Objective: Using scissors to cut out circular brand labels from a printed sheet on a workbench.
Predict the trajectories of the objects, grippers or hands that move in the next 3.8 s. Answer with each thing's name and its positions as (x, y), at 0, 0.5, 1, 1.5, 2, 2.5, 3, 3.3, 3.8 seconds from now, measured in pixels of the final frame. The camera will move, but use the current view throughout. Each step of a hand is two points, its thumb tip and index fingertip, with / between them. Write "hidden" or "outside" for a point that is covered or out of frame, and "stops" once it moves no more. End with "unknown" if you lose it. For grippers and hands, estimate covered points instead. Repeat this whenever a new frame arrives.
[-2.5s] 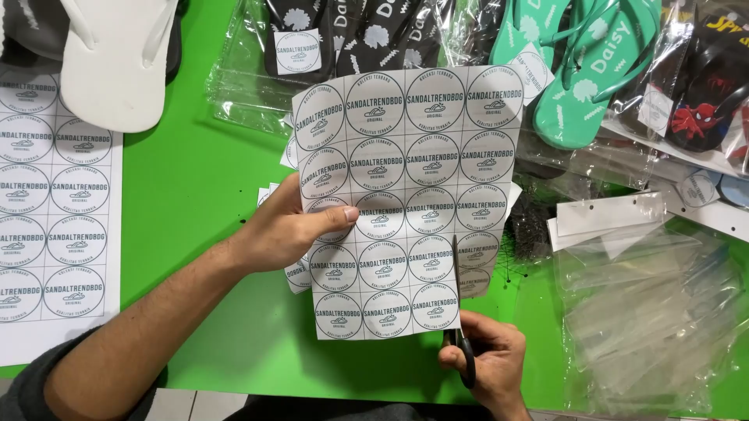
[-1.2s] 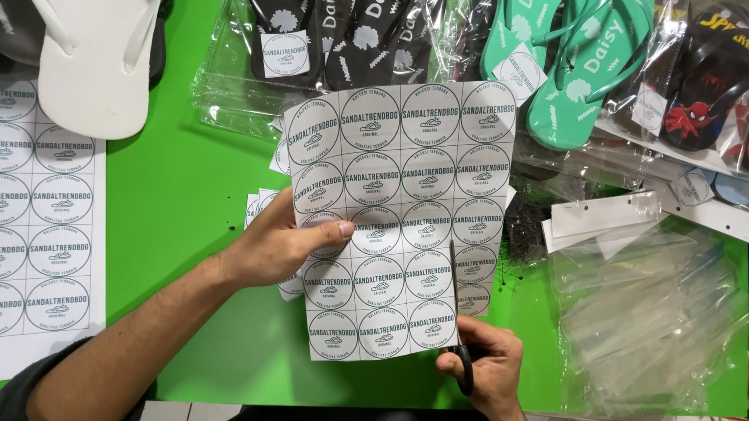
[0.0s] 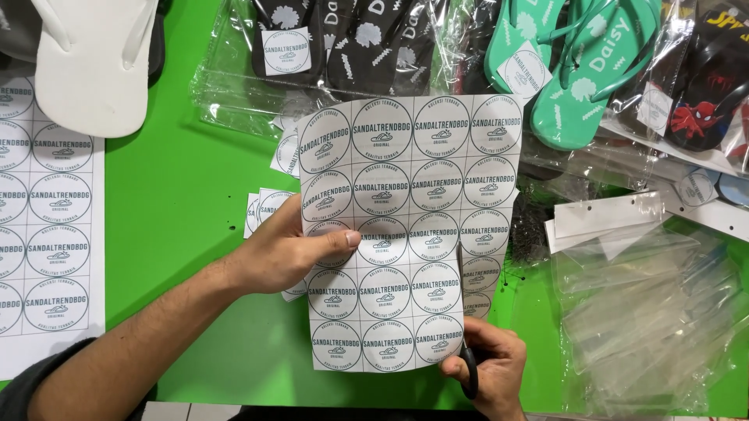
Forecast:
printed label sheet: (398, 235) (399, 237) (400, 239) (404, 246) (405, 249) stops
single-column strip of labels: (485, 236) (486, 237) (486, 240) (490, 244) (491, 246) (488, 245) (489, 247) (488, 246) (491, 253)
left hand: (363, 233)/(387, 209) (364, 236)/(387, 206) (364, 237)/(387, 220) (367, 245)/(393, 214) (369, 250)/(395, 234) (368, 250)/(393, 232) (368, 252)/(390, 230) (367, 254)/(390, 228) (367, 256)/(382, 235)

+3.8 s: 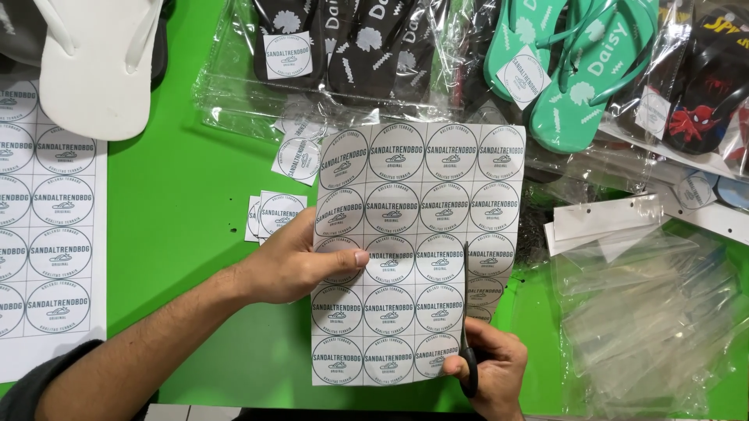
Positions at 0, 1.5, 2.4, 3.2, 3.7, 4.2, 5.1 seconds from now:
printed label sheet: (404, 255) (408, 267) (409, 270) (410, 273) (410, 278) stops
single-column strip of labels: (490, 256) (491, 257) (491, 262) (492, 268) (493, 272) (494, 270) (495, 276)
left hand: (367, 258)/(382, 238) (372, 268)/(390, 240) (372, 273)/(390, 245) (374, 277)/(390, 250) (375, 282)/(386, 254) (377, 280)/(392, 246) (376, 284)/(389, 260)

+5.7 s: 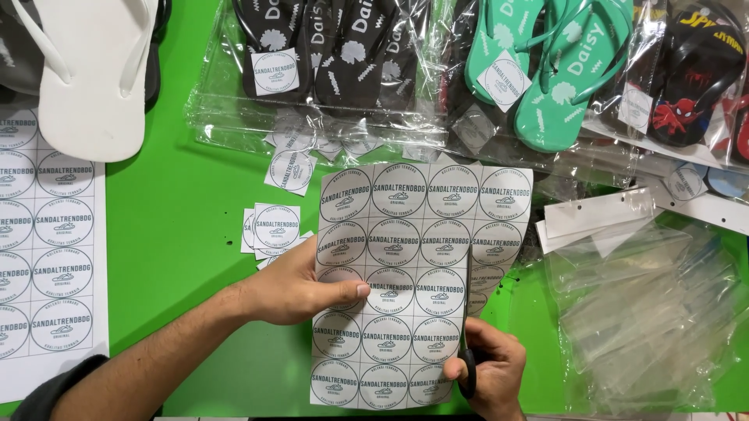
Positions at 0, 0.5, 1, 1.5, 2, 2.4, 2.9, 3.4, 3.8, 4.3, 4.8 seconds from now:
printed label sheet: (403, 287) (405, 288) (407, 290) (408, 293) (407, 294) (398, 294) (397, 297) (398, 306) (398, 307) (399, 312) (400, 315)
single-column strip of labels: (486, 278) (486, 278) (487, 274) (488, 270) (490, 274) (486, 277) (486, 276) (492, 269) (492, 265) (498, 254) (499, 251)
left hand: (368, 289)/(382, 253) (369, 291)/(375, 274) (371, 294)/(382, 268) (376, 296)/(388, 277) (373, 301)/(382, 271) (358, 289)/(370, 261) (372, 277)/(381, 253) (373, 283)/(384, 262) (372, 284)/(381, 266) (374, 292)/(378, 273) (376, 293)/(380, 275)

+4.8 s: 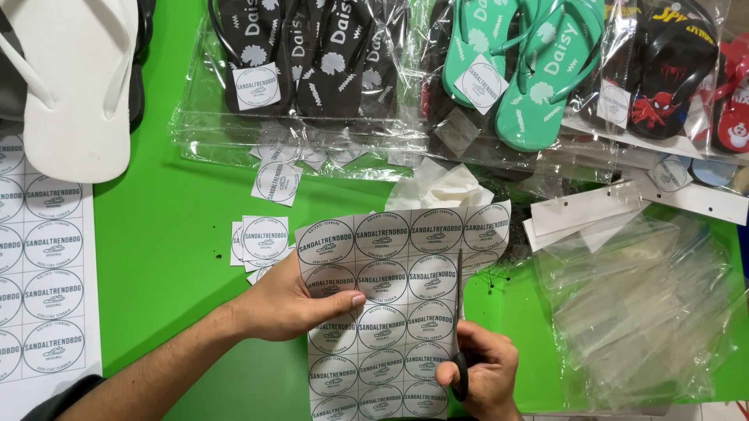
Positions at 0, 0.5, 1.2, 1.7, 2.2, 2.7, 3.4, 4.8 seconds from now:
right hand: (441, 377)/(438, 334) (443, 378)/(438, 330) (439, 378)/(437, 328) (438, 371)/(438, 324) (439, 370)/(439, 320) (439, 368)/(438, 320) (440, 367)/(440, 322) (441, 368)/(445, 320)

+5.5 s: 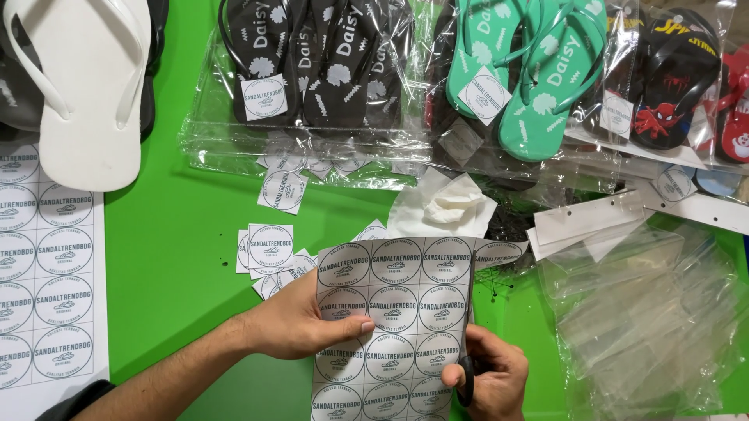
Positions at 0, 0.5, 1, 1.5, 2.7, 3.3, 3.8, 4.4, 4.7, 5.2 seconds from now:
printed label sheet: (393, 336) (392, 338) (393, 339) (393, 338) (391, 337) (378, 302) (391, 263) (289, 186) (311, 195) (331, 202)
black-handled scissors: (466, 341) (467, 340) (468, 340) (468, 340) (465, 339) (485, 328) (501, 296) (446, 365) (429, 370) (425, 359)
single-column strip of labels: (495, 255) (497, 257) (498, 257) (497, 257) hidden (439, 271) stops
left hand: (372, 324)/(376, 307) (373, 327)/(376, 313) (373, 329)/(379, 313) (373, 329)/(377, 314) (373, 327)/(380, 305) (358, 282)/(357, 273) (365, 296)/(370, 280) (296, 232)/(299, 232) (310, 237)/(312, 220) (322, 243)/(327, 218)
right hand: (445, 376)/(449, 329) (443, 372)/(451, 329) (448, 373)/(448, 327) (446, 375)/(449, 326) (441, 367)/(449, 324) (437, 350)/(456, 333) (449, 316)/(468, 294) outside/(436, 380) outside/(420, 389) (415, 406)/(416, 371)

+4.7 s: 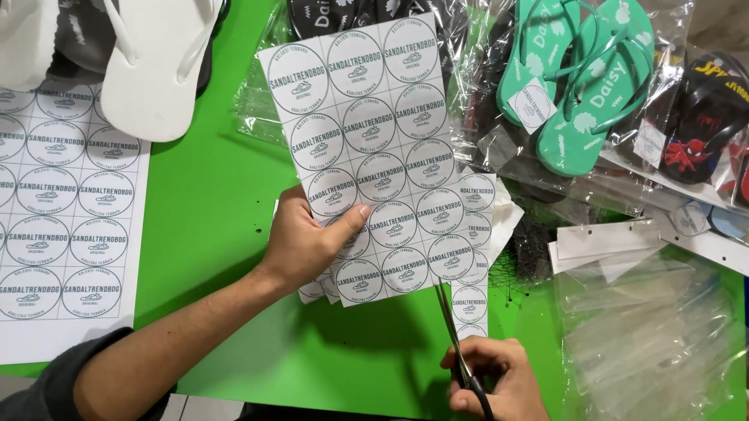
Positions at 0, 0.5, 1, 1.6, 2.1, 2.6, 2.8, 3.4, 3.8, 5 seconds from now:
printed label sheet: (374, 166) (392, 176) stops
black-handled scissors: (458, 353) (455, 342) (454, 343) (455, 342) (456, 339) stops
left hand: (368, 206)/(370, 191) (380, 213)/(384, 191) (380, 214)/(385, 194) (381, 214)/(385, 194) (383, 218)/(388, 199) stops
right hand: (448, 402)/(443, 372) (445, 384)/(440, 354) (445, 389)/(439, 357) (457, 391)/(441, 357) (458, 388)/(441, 354) (460, 389)/(442, 354) (460, 389)/(442, 354) (458, 388)/(441, 354) (459, 386)/(442, 353) (453, 384)/(444, 353)

